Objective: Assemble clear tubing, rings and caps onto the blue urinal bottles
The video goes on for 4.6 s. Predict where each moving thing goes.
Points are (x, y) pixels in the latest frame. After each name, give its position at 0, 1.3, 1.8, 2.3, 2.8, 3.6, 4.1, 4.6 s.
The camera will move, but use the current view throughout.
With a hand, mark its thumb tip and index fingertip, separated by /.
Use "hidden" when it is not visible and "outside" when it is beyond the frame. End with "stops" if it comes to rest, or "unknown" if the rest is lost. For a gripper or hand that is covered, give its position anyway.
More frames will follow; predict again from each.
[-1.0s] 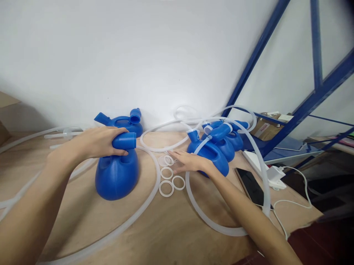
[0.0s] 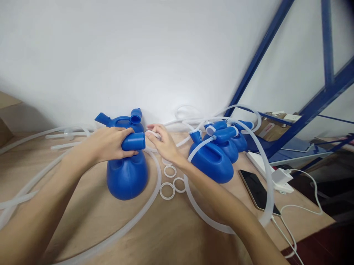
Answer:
clear cap with strap: hidden (169, 151) (171, 151) (177, 149) (150, 141) (148, 140) (147, 144) (147, 144)
left hand: (137, 150)/(131, 139) (140, 154)/(137, 134) (136, 155)/(132, 139) (136, 154)/(132, 140) (138, 153)/(135, 140) stops
right hand: (146, 133)/(151, 138) (170, 177)/(173, 169) (168, 154)/(169, 146) (170, 147)/(170, 145) (143, 141)/(143, 130) (153, 125)/(144, 134) (142, 138)/(140, 136) (142, 153)/(136, 132)

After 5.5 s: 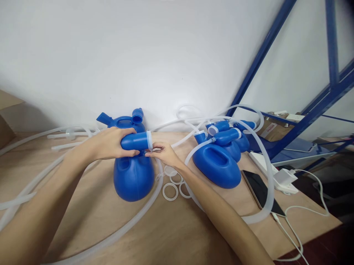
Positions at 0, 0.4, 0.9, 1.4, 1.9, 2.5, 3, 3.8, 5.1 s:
blue urinal bottle with funnel attachment: (134, 172) (134, 172) (134, 172) (134, 171) (133, 172) (139, 164) (124, 167) (135, 165) (144, 166)
long clear tube with end cap: (135, 219) (135, 219) (135, 219) (135, 219) (135, 219) (135, 219) (135, 219) (135, 219) (127, 225)
white plastic ring: (149, 140) (149, 140) (149, 139) (148, 139) (150, 140) (155, 136) (138, 144) (149, 140) (164, 139)
clear cap with strap: (150, 141) (151, 140) (150, 140) (150, 140) (151, 141) (157, 136) (140, 144) (152, 140) (166, 139)
left hand: (140, 152)/(134, 142) (141, 152)/(134, 142) (141, 151)/(135, 141) (141, 151)/(134, 141) (139, 156)/(135, 133) (142, 149)/(139, 134) (122, 148)/(126, 128) (134, 149)/(132, 131) (116, 139)/(107, 142)
right hand: (143, 156)/(148, 153) (145, 155)/(149, 150) (143, 153)/(146, 149) (141, 155)/(144, 150) (183, 191)/(178, 174) (183, 194)/(178, 175) (177, 185)/(170, 173) (172, 176)/(163, 167) (156, 140)/(158, 129)

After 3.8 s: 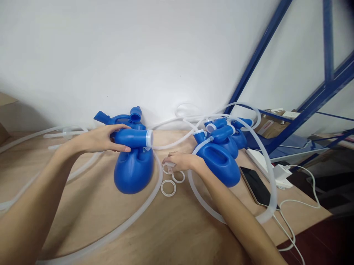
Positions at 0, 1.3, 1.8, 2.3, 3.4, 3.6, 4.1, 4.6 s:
blue urinal bottle with funnel attachment: (134, 163) (143, 164) (144, 164) (152, 164) stops
long clear tube with end cap: (133, 218) (128, 222) (127, 224) hidden (136, 227) stops
white plastic ring: (148, 138) (163, 137) (166, 137) (172, 136) stops
clear cap with strap: (150, 138) (165, 137) (168, 137) (173, 136) stops
left hand: (133, 147)/(131, 130) (115, 138)/(106, 141) (119, 137)/(116, 144) unknown
right hand: (171, 174)/(162, 165) (155, 138)/(156, 128) (153, 137)/(158, 133) (155, 139)/(163, 132) stops

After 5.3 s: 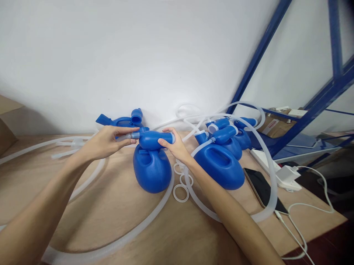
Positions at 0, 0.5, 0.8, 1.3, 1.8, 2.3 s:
left hand: (139, 139)/(140, 128) (137, 140)/(136, 133) (135, 140)/(128, 131) (134, 141)/(127, 128) unknown

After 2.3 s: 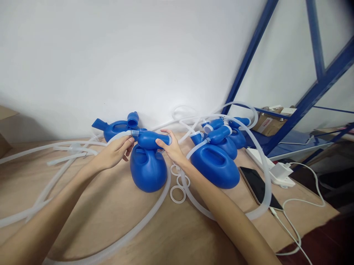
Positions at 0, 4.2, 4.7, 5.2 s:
blue urinal bottle with funnel attachment: (149, 165) (153, 164) (135, 172) (135, 169)
long clear tube with end cap: (133, 233) (130, 243) hidden hidden
white plastic ring: (169, 140) (173, 136) (155, 145) (153, 143)
clear cap with strap: (170, 140) (175, 136) (156, 145) (154, 143)
left hand: (137, 137)/(132, 149) (99, 184)/(108, 178) unknown
right hand: (154, 139)/(160, 131) (154, 148)/(168, 128) (138, 160)/(141, 138) (180, 176)/(175, 170)

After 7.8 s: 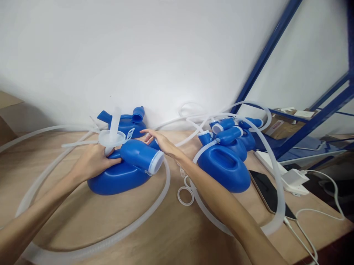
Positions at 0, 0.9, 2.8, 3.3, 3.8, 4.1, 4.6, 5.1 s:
blue urinal bottle with funnel attachment: (123, 172) (122, 172) (112, 183) (112, 183) (116, 180) (117, 178) (118, 174) (116, 174)
long clear tube with end cap: (127, 231) (121, 234) (96, 251) (105, 234) (104, 235) (108, 227) stops
white plastic ring: (155, 163) (158, 163) (125, 163) (125, 163) (122, 167) (118, 165) (113, 161) (115, 162)
clear cap with strap: (157, 163) (160, 163) (127, 164) (127, 164) (123, 169) (119, 167) (113, 163) (115, 164)
right hand: (149, 131)/(139, 132) (156, 129)/(141, 124) (163, 101)/(144, 84) (329, 23)/outside (192, 97)/(182, 87) (167, 132)/(153, 126) (155, 161)/(146, 132) (147, 166)/(143, 141)

